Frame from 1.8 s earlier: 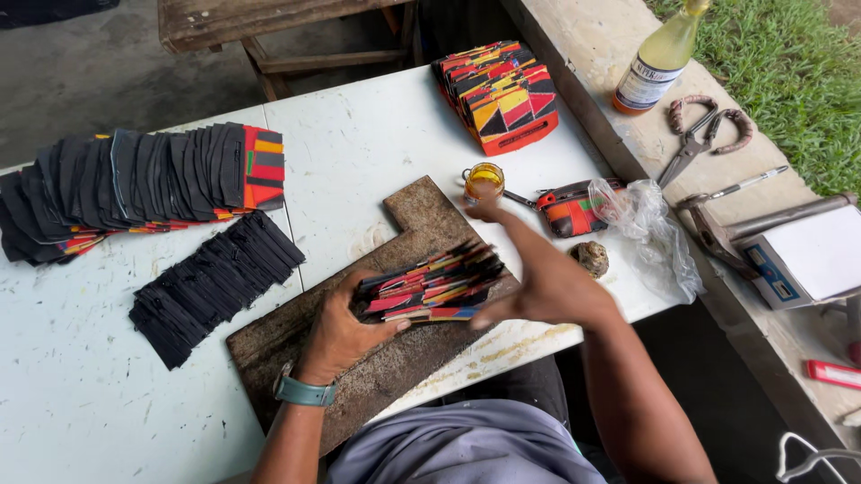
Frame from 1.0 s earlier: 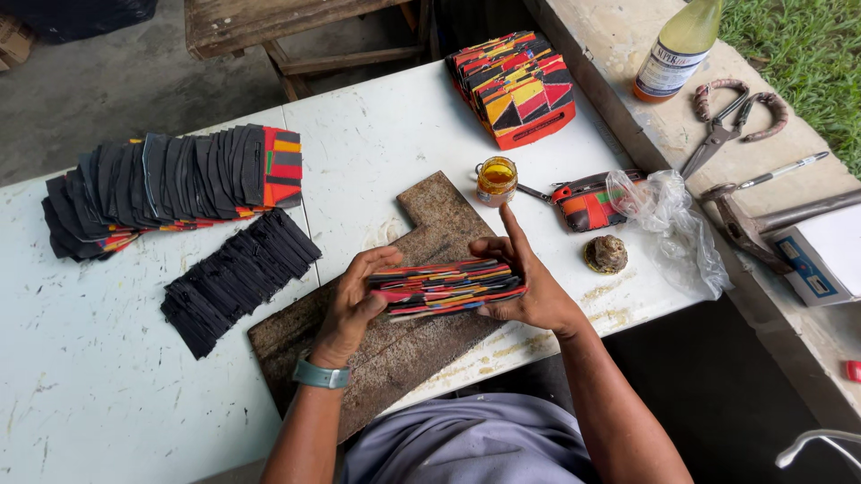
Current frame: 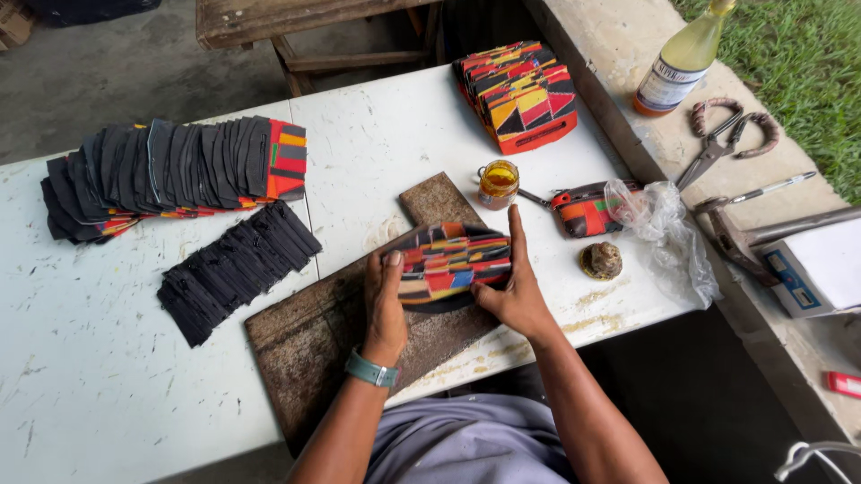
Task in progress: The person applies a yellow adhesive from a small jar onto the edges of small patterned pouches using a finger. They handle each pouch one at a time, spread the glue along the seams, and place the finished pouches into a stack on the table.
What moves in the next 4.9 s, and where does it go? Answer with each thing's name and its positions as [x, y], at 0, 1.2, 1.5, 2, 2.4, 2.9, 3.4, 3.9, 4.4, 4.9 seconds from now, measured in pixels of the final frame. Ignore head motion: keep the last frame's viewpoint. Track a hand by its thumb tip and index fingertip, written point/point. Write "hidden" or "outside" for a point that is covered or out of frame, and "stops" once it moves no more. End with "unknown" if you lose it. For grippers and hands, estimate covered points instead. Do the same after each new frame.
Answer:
stack of patchwork pouch panels: [452, 266] [448, 262] [452, 266] [452, 274] [458, 279] [459, 270] [285, 330] [243, 353] [246, 348] [250, 351]
patchwork pouch panel with blue square: [449, 284] [449, 282] [451, 282] [455, 291] [460, 294] [459, 280] [285, 350] [243, 367] stops
rusty L-shaped metal plate: [398, 336] [398, 336] [398, 336] [398, 336] [398, 336] [398, 336] [394, 318] [388, 328] [402, 341] [414, 350]
left hand: [393, 258]/[400, 246] [399, 243]/[406, 237] [391, 243]/[404, 246] [382, 258]/[405, 258] [421, 275]/[421, 266] [441, 300]/[421, 263] [295, 372]/[283, 347] [264, 376]/[238, 350] stops
right hand: [475, 291]/[518, 209] [506, 214]/[513, 187] [481, 281]/[522, 206] [480, 297]/[518, 206] [480, 295]/[514, 204] [494, 280]/[529, 211] [388, 268]/[382, 217] [370, 267]/[369, 223] [389, 279]/[391, 234] [412, 357]/[417, 291]

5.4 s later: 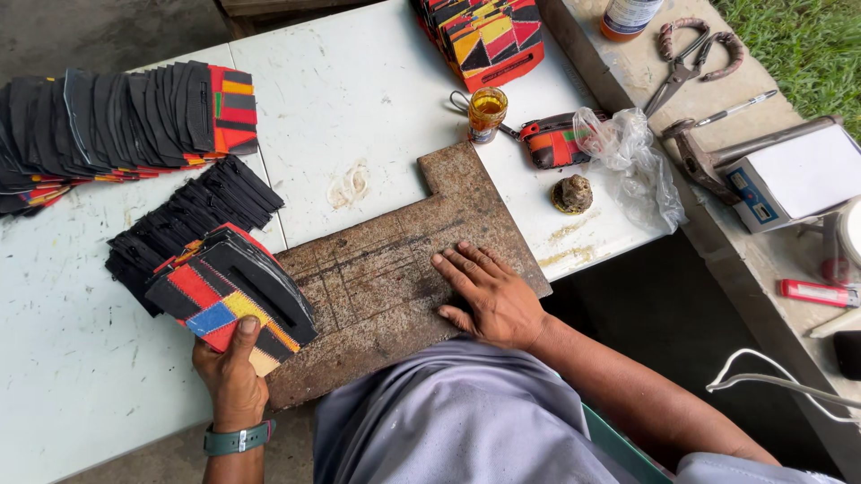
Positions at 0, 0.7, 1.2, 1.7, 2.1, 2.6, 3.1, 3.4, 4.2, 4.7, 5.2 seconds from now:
stack of patchwork pouch panels: [230, 296] [248, 274] [250, 268] [253, 268] [259, 258] [493, 233] [483, 225] [492, 223] [485, 220] [483, 223] [478, 225]
patchwork pouch panel with blue square: [231, 307] [249, 283] [250, 278] [252, 278] [262, 269] [497, 231] [486, 222] [493, 219] [488, 216] stops
rusty L-shaped metal plate: [400, 280] [411, 259] stops
small glass jar of yellow glue: [486, 114] [486, 114] [489, 86] [534, 113] [547, 141] [550, 150] [542, 154] stops
left hand: [253, 319]/[228, 295] [271, 295]/[241, 270] [269, 291]/[249, 268] [269, 291]/[254, 269] [285, 282]/[264, 259] [496, 243]/[484, 236] [480, 236]/[449, 198] [479, 228]/[460, 192] [474, 217]/[463, 185] [469, 223]/[475, 201] [460, 234]/[477, 201]
right hand: [441, 312]/[439, 255] [472, 217]/[506, 146] [476, 113]/[526, 40] [516, 138]/[563, 59] [520, 159]/[583, 84] [529, 180]/[578, 104] [545, 189]/[552, 137] [535, 189]/[545, 149] [568, 195]/[568, 154] [569, 190]/[563, 156] [553, 284]/[537, 204]

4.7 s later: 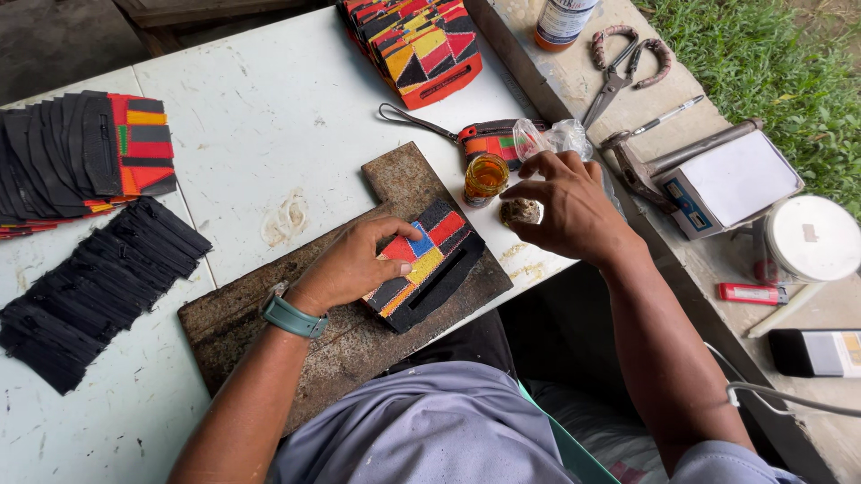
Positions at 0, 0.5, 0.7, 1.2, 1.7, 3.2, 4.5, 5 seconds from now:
left hand: [410, 268]/[415, 242] [400, 281]/[416, 243] [401, 276]/[417, 240] [400, 272]/[413, 242] [400, 283]/[418, 247] stops
right hand: [510, 229]/[502, 193] [497, 339]/[477, 248] [487, 333]/[476, 240] [464, 323]/[472, 236] [466, 333]/[462, 249] [443, 334]/[423, 287] [480, 261]/[474, 258] [460, 327]/[447, 299]

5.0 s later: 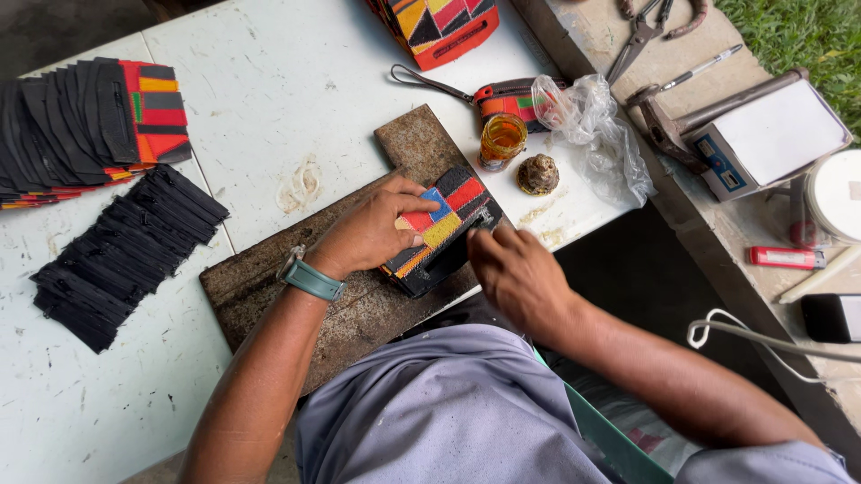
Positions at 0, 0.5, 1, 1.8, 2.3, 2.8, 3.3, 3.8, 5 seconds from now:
right hand: [480, 287]/[467, 260] [545, 157]/[509, 130] [546, 152]/[500, 143] [502, 312]/[474, 225] [477, 334]/[448, 255] [463, 318]/[427, 266] [470, 299]/[449, 252] [498, 276]/[475, 231] [516, 150]/[509, 132]

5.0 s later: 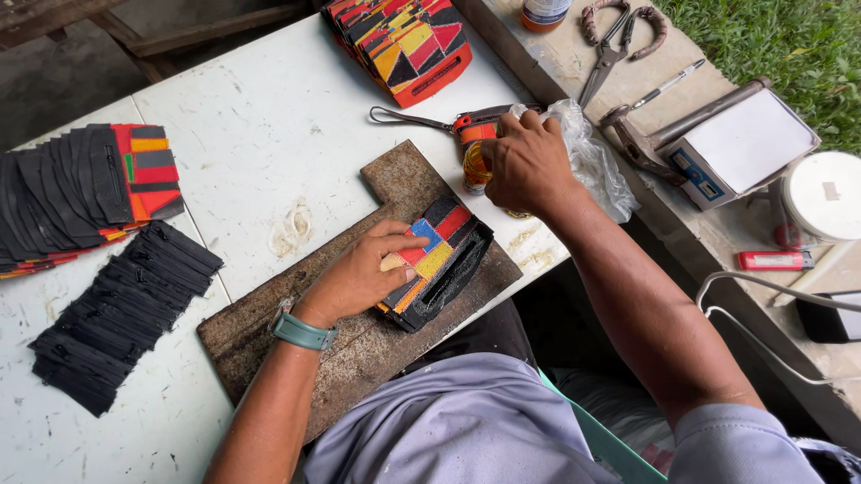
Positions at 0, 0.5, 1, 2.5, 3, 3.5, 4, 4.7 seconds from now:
patchwork pouch panel with blue square: [435, 261] [440, 259] [442, 261] [324, 194] [326, 210] [322, 193] [380, 187] [375, 180]
left hand: [414, 272]/[426, 242] [418, 273]/[431, 243] [420, 274]/[433, 245] [298, 193]/[297, 166] [305, 207]/[303, 183] [298, 190]/[297, 166] [362, 178]/[360, 158] [427, 269]/[402, 234]
right hand: [500, 179]/[492, 163] [520, 336]/[487, 238] [473, 379]/[446, 280] [510, 284]/[495, 250] [515, 198]/[505, 152] [508, 193]/[490, 154] [501, 202]/[485, 171] [530, 214]/[511, 164]

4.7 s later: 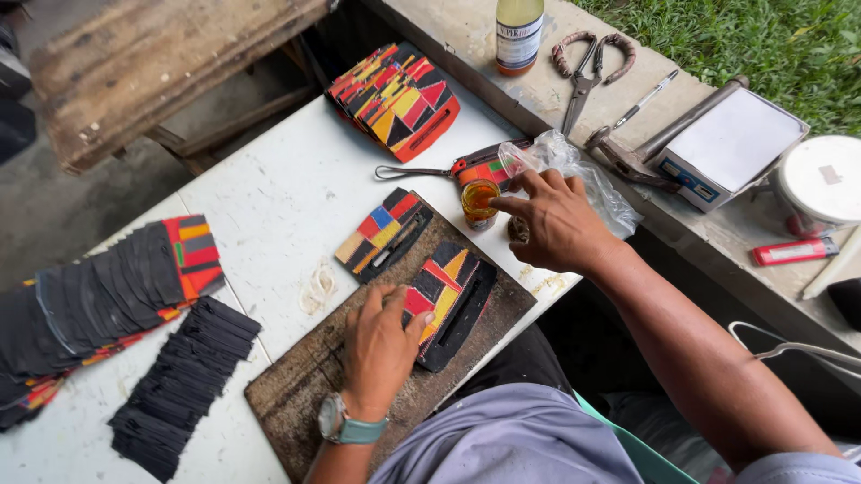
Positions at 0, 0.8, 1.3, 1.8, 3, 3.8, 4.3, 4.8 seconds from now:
left hand: [428, 319]/[401, 289] [416, 335]/[410, 295] [417, 335]/[410, 295] [416, 338]/[409, 297] [418, 340]/[411, 298] [419, 328]/[417, 288] [420, 334]/[418, 295] [421, 336]/[418, 294]
right hand: [518, 250]/[491, 208] [514, 379]/[478, 280] [485, 373]/[461, 283] [475, 406]/[436, 320] [499, 313]/[477, 282] [493, 204]/[478, 193] [507, 287]/[470, 221] [508, 385]/[468, 300]

